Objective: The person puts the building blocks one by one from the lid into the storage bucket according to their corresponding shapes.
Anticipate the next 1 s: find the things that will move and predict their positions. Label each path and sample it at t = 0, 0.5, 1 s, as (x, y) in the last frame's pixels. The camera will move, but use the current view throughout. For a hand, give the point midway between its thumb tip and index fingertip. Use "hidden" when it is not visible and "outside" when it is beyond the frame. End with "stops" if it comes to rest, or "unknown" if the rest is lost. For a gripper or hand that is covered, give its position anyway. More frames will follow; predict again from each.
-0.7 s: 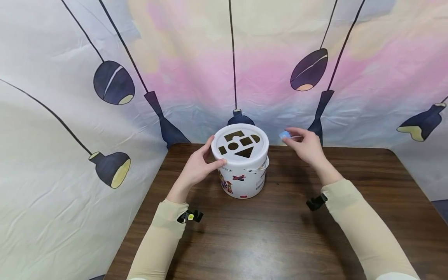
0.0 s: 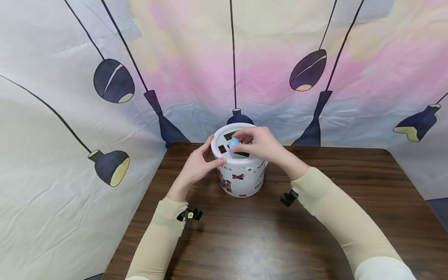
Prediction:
small light blue block: (234, 143) (223, 145) hidden
right hand: (228, 143) (215, 145) (217, 145)

